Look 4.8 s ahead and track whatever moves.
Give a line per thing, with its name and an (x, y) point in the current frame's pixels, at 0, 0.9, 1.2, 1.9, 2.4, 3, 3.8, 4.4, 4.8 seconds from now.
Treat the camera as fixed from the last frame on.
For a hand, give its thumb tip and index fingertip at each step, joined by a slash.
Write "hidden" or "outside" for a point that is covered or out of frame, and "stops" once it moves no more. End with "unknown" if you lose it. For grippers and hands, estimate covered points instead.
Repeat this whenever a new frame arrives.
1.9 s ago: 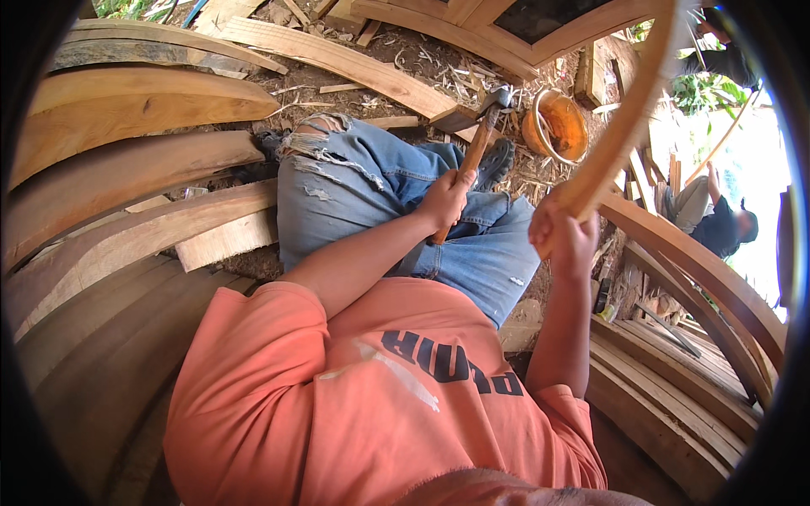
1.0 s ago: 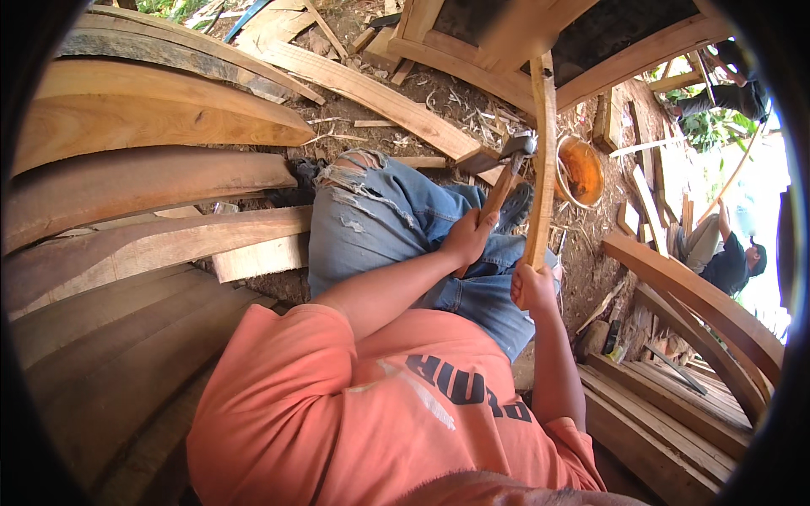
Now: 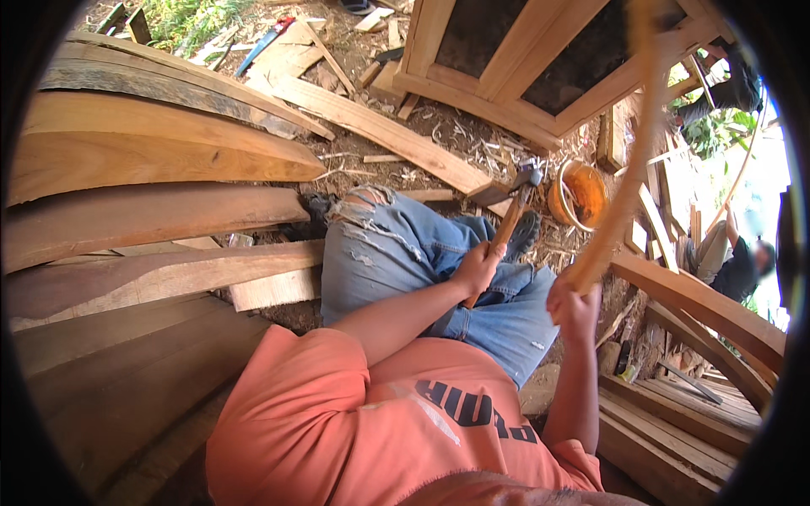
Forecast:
long curved wooden strip: (635, 158) (655, 153) (538, 191) (580, 207) (578, 325) (573, 277) stops
hatchet with wooden handle: (505, 228) (505, 229) (500, 222) (503, 227) (509, 231) (516, 222) (530, 222) (525, 227) (521, 224)
left hand: (503, 243)/(495, 262) (503, 246)/(496, 264) (498, 239)/(491, 256) (500, 244)/(491, 259) (508, 245)/(505, 255) (508, 233)/(504, 233) (497, 182)/(497, 165) (482, 185)/(489, 176) (474, 191)/(481, 181)
right hand: (561, 283)/(558, 289) (567, 281)/(564, 283) (524, 296)/(524, 303) (544, 299)/(541, 305) (559, 356)/(559, 367) (500, 265)/(505, 254) (507, 266)/(509, 262) (508, 270)/(510, 270) (505, 265)/(506, 265)

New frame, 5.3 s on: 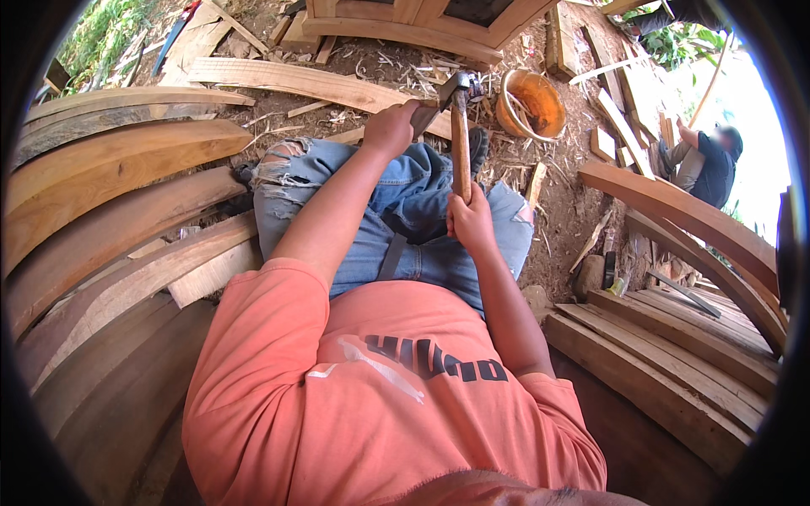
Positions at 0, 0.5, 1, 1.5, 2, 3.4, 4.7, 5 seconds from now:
hatchet with wooden handle: (461, 145) (456, 145) (454, 151) (448, 150) (429, 139) (488, 257) (492, 262) (492, 262)
short dark wooden block: (423, 118) (421, 117) (415, 120) (415, 120) (415, 120) (415, 131) (414, 132) (413, 98)
chisel with blue handle: hidden hidden hidden hidden (550, 225) (550, 225) (563, 241) (568, 260)
left hand: (404, 120)/(415, 108) (404, 123)/(413, 108) (382, 106)/(389, 83) (328, 137)/(318, 127) (426, 171)/(427, 171) (412, 125)/(414, 113) (409, 123)/(412, 111) (412, 89)/(416, 79)
right hand: (450, 194)/(453, 193) (447, 193)/(450, 193) (444, 192)/(444, 193) (437, 190)/(440, 185) (423, 192)/(433, 177) (496, 301)/(511, 274) (560, 249)/(566, 250) (571, 258)/(576, 252)

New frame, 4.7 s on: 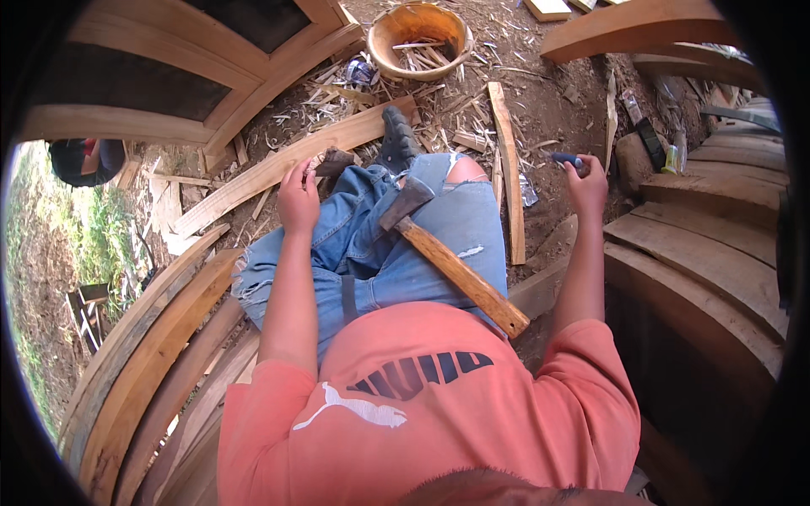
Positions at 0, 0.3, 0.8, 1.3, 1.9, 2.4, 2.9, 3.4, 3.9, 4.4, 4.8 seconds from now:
hatchet with wooden handle: (445, 259) (445, 259) (445, 259) (427, 252) (430, 269) (427, 274) (420, 275) (406, 258) (386, 246) (353, 243) (367, 234)
short dark wooden block: (334, 162) (302, 143) (303, 143) (296, 160) (269, 147) (260, 143) (267, 133) (316, 138) (314, 146) stops
chisel with blue handle: (563, 158) (577, 182) (545, 167) (451, 245) (469, 251) (464, 260) (464, 256) (438, 247) (404, 217) (377, 207) (393, 206)
left hand: (311, 168)/(308, 155) (281, 149)/(278, 137) (282, 148)/(282, 140) (269, 171)/(267, 162) (235, 145)/(234, 134) (226, 129)/(227, 121) (230, 132)/(232, 124) (290, 144)/(292, 136) (293, 157)/(290, 146) stops
right hand: (571, 167)/(581, 161) (586, 173)/(590, 161) (563, 159)/(566, 140) (449, 262)/(454, 259) (458, 265)/(462, 262) (456, 274)/(460, 271) (459, 275)/(465, 274) (453, 267)/(456, 269) (440, 248)/(438, 250) (410, 246)/(410, 230) (420, 251)/(414, 233)

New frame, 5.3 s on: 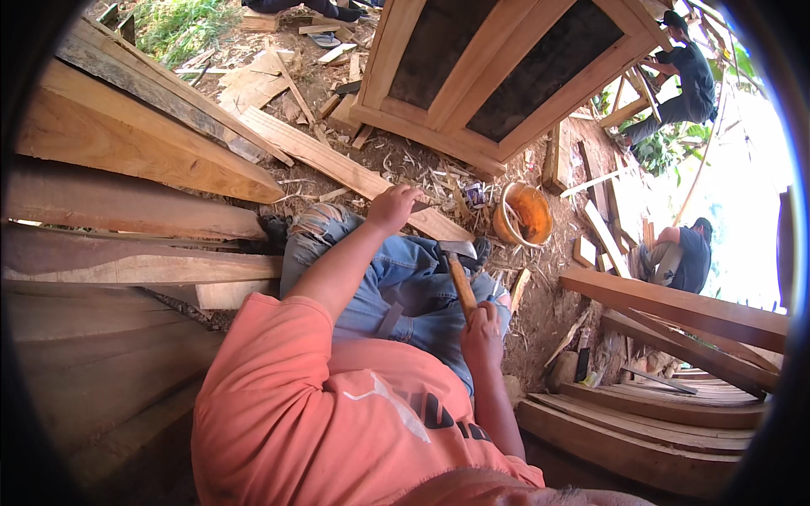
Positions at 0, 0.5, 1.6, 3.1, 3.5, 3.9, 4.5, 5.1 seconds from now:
hatchet with wooden handle: (463, 287) (466, 336) (470, 347) stops
chisel with blue handle: hidden hidden (495, 373) (477, 205) (469, 190) (467, 185) (466, 176) (463, 178)
right hand: (470, 327)/(474, 320) (467, 381)/(479, 377) (465, 398)/(481, 397) (487, 211)/(493, 198) (478, 195)/(484, 182) (478, 188)/(483, 175) (476, 176)/(481, 165) (470, 177)/(475, 166)

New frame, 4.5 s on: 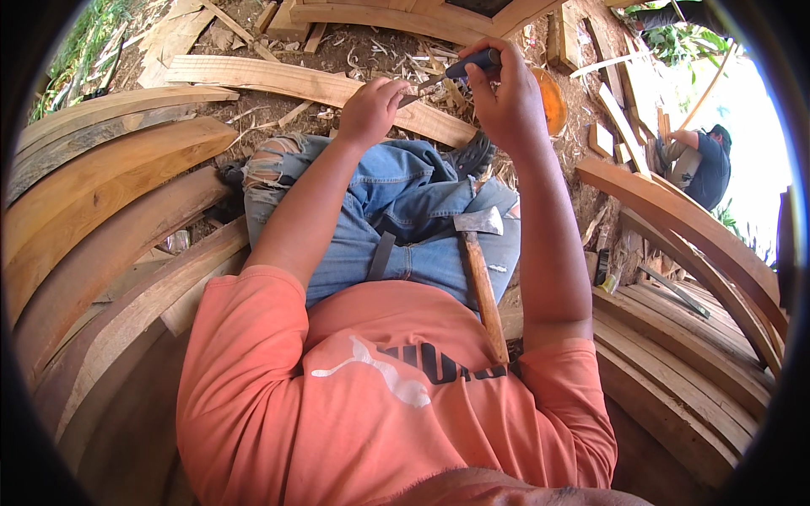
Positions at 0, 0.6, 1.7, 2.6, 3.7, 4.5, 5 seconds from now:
hatchet with wooden handle: (482, 281) (482, 281) (482, 281) (483, 268) (533, 116) (525, 112) (527, 102)
chisel with blue handle: (457, 70) (453, 72) (437, 49) (430, 50) (457, 55) (437, 53) (438, 51)
left hand: (402, 96)/(407, 85) (400, 97)/(407, 85) (435, 73)/(435, 44) (439, 65)/(429, 52) (451, 68)/(443, 57) (443, 66)/(433, 53) (442, 66)/(431, 50)
right hand: (471, 69)/(478, 53) (463, 70)/(468, 55) (438, 60)/(450, 45) (475, 312)/(487, 304) (541, 156)/(555, 160) (527, 150)/(541, 154) (521, 142)/(540, 148)

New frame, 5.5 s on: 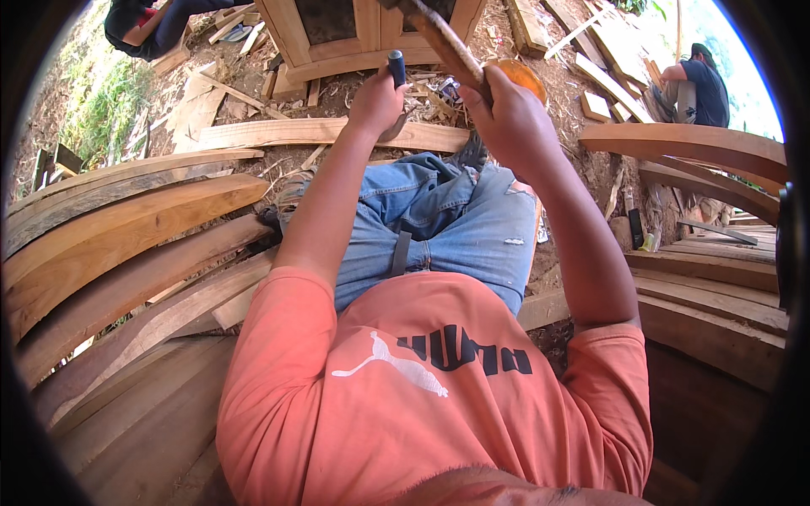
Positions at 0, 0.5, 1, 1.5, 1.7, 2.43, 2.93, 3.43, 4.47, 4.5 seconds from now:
hatchet with wooden handle: (447, 46) (457, 43) (477, 112) (427, 130) (434, 118) (418, 126) stops
chisel with blue handle: (397, 72) (395, 70) (394, 72) (377, 71) (371, 68) (366, 66) (351, 64) (369, 67) (386, 59) (386, 58)
left hand: (407, 85)/(393, 75) (405, 84)/(391, 72) (405, 86)/(389, 74) (390, 82)/(377, 74) (386, 77)/(373, 73) (381, 74)/(369, 68) (373, 68)/(353, 65) (396, 73)/(368, 77) (405, 59)/(382, 56) (405, 60)/(382, 56)
right hand: (465, 93)/(485, 94) (466, 92)/(488, 93) (471, 137)/(478, 147) (429, 157)/(441, 159) (432, 152)/(443, 153) (420, 154)/(432, 155) (419, 155)/(431, 156) (420, 155)/(432, 156) (425, 156)/(438, 158) (425, 156)/(438, 158)

